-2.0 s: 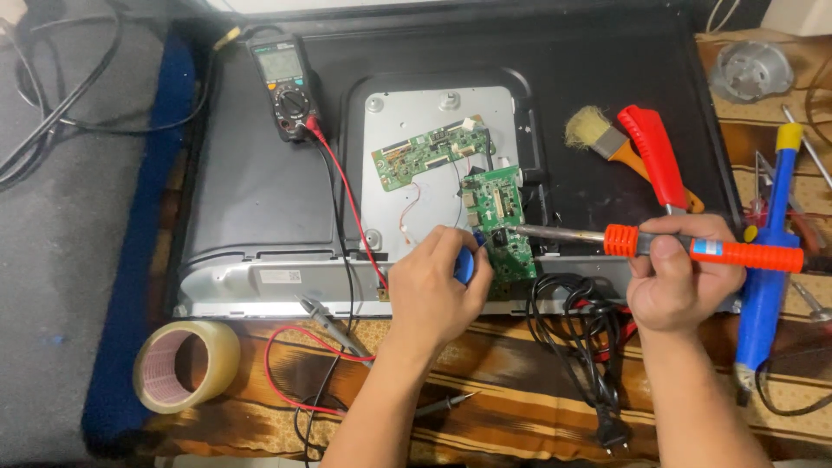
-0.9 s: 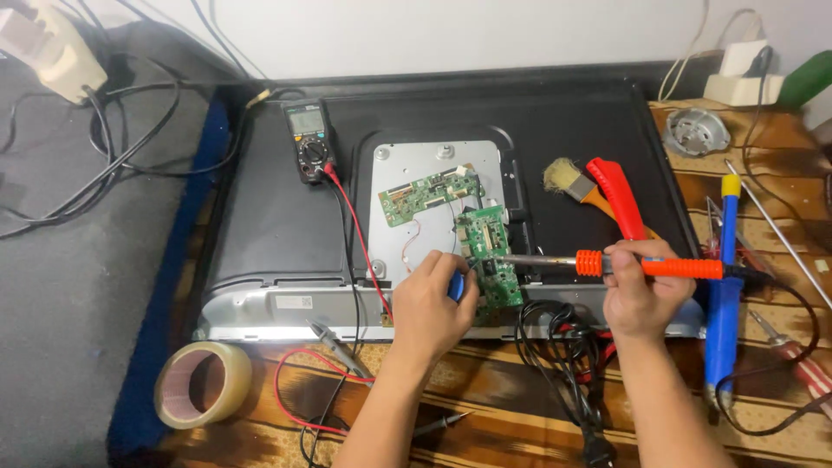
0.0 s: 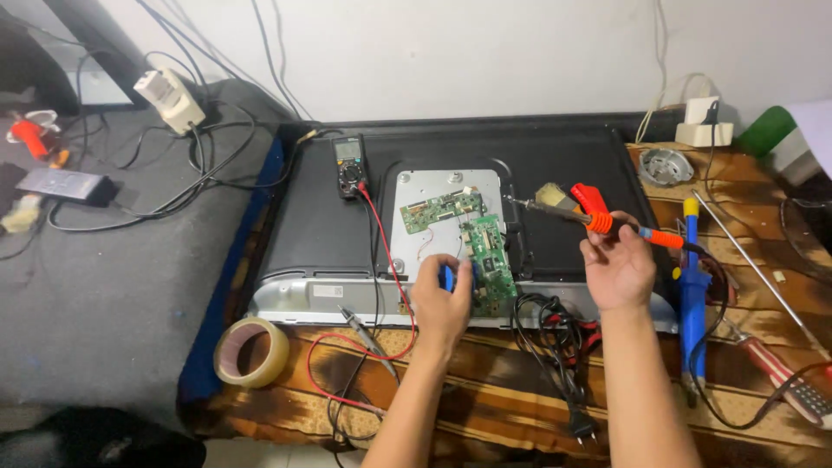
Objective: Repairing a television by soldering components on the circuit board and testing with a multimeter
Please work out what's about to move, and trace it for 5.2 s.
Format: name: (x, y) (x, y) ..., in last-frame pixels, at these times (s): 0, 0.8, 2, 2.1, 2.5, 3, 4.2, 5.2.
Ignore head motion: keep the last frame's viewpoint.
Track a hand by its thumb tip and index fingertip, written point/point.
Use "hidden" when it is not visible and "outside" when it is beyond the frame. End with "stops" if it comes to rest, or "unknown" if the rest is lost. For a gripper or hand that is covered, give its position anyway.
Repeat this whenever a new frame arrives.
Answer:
orange-handled soldering iron: (614, 226) (602, 254) (596, 256) (596, 256) (597, 256) (595, 255) (584, 262) (582, 266)
blue solder spool: (447, 278) (471, 299) (477, 298) (477, 298) (477, 299) (466, 284) (473, 287) (476, 293)
left hand: (464, 264)/(456, 263) (482, 278)/(479, 282) (486, 276)/(484, 280) (486, 276)/(484, 280) (486, 277)/(485, 281) (475, 266)/(472, 268) (481, 272)/(478, 274) (481, 275)/(478, 269)
right hand: (625, 228)/(615, 215) (607, 249)/(602, 245) (602, 248)/(598, 247) (600, 248)/(598, 247) (604, 247)/(601, 247) (599, 248)/(595, 247) (587, 254)/(587, 252) (584, 259)/(585, 258)

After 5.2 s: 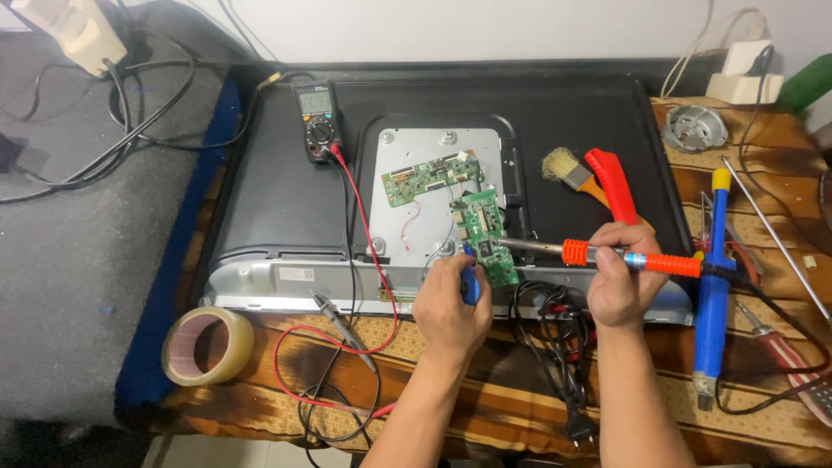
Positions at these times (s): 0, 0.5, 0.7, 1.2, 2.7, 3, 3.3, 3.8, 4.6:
orange-handled soldering iron: (598, 256) (605, 254) (604, 254) (612, 249) (633, 235) stops
blue solder spool: (469, 286) (469, 285) (471, 285) (458, 294) (422, 240) (421, 243) (404, 227) stops
short thin red wire: (408, 221) (408, 221) (408, 221) (408, 221) hidden hidden (377, 178) (288, 138) hidden
left hand: (476, 265)/(474, 259) (476, 266)/(474, 258) (478, 266)/(476, 258) (471, 271)/(462, 262) (441, 222)/(421, 235) (451, 246)/(426, 226) (402, 175)/(376, 172) (262, 123)/(270, 118) (364, 226)/(357, 207)
right hand: (602, 250)/(602, 246) (611, 249)/(608, 246) (609, 249)/(607, 246) (626, 249)/(620, 240) (645, 235)/(636, 229) stops

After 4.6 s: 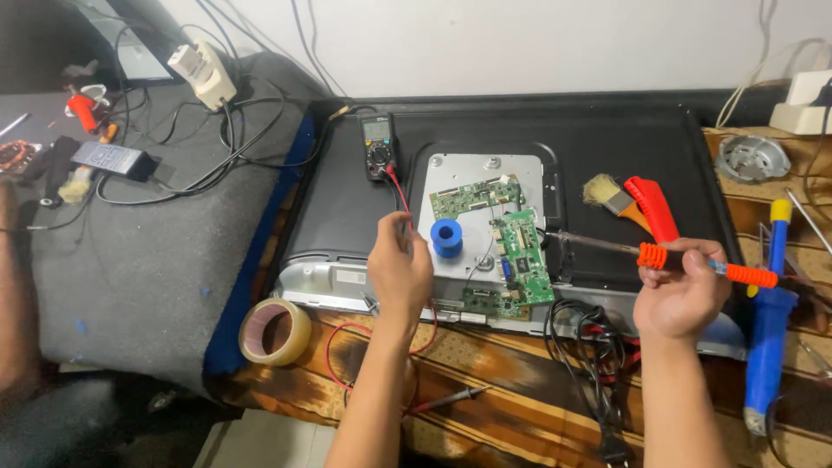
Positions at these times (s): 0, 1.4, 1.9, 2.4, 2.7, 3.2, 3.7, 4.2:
orange-handled soldering iron: (673, 260) (631, 254) (629, 253) (609, 262) (597, 278) (578, 278) (571, 277) (568, 278)
left hand: (414, 237)/(409, 221) (460, 308)/(458, 292) (464, 305)/(458, 303) (449, 244)/(452, 243) (456, 252)/(457, 249) stops
right hand: (687, 261)/(676, 255) (649, 256)/(632, 244) (648, 254)/(630, 242) (619, 269)/(611, 250) (604, 287)/(605, 265) (587, 287)/(583, 266) (581, 286)/(572, 267) (580, 288)/(572, 267)

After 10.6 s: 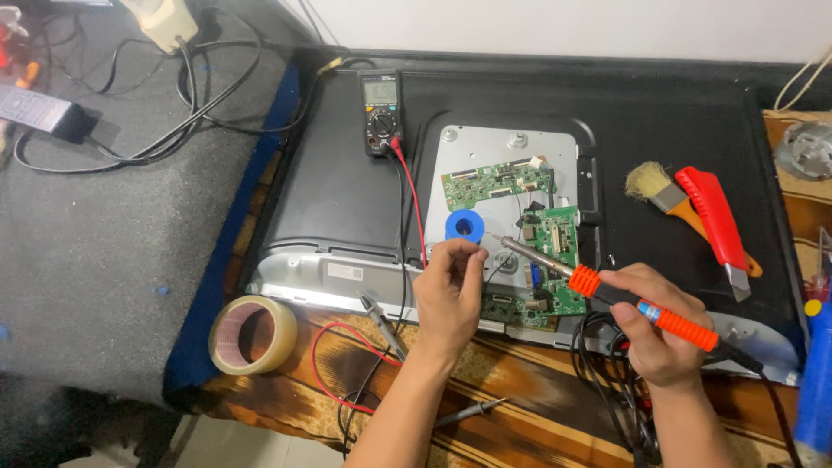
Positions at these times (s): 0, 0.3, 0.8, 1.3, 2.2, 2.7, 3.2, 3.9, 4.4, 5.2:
orange-handled soldering iron: (608, 292) (610, 290) (656, 280) (724, 268) (728, 263) (754, 263) (765, 264) (720, 266) (683, 339) (675, 341)
green main circuit board with blue VGA port: (553, 261) (553, 261) (553, 261) (553, 261) (553, 261) (551, 272) (521, 314) (529, 357) (533, 356) (537, 366)
left hand: (479, 254)/(477, 252) (478, 255)/(476, 254) (467, 260)/(462, 257) (499, 266)/(493, 251) (544, 251)/(550, 247) (537, 215)/(555, 209) (473, 269)/(478, 255) (499, 359)/(494, 351) (508, 366)/(509, 361) (519, 361)/(509, 371)
right hand: (622, 305)/(610, 279) (623, 303)/(613, 277) (686, 295)/(659, 269) (758, 277)/(725, 256) (763, 273)/(730, 251) (792, 275)/(759, 252) (802, 275)/(769, 255) (756, 276)/(719, 254) (708, 351)/(684, 324) (702, 355)/(674, 326)

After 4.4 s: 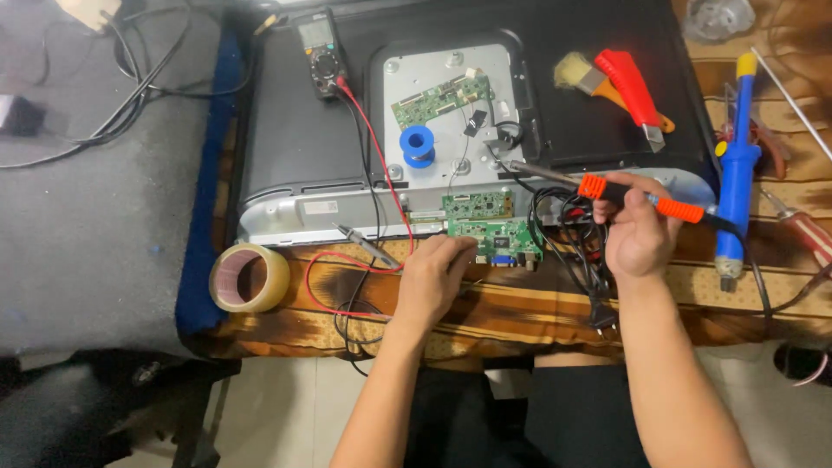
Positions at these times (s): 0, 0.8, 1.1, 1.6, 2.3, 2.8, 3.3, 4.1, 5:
orange-handled soldering iron: (614, 192) (608, 197) (608, 199) (617, 201) (613, 210) (613, 220) (607, 231) (602, 238) (595, 238)
left hand: (473, 250)/(473, 246) (477, 239)/(471, 248) (480, 241)/(475, 245) (466, 249)/(465, 241) (492, 245)/(490, 253) stops
right hand: (632, 195)/(615, 181) (628, 199)/(607, 186) (628, 204)/(608, 189) (639, 206)/(615, 190) (634, 216)/(611, 200) (632, 223)/(610, 210) (625, 231)/(606, 222) (614, 231)/(595, 227) (605, 231)/(587, 229)

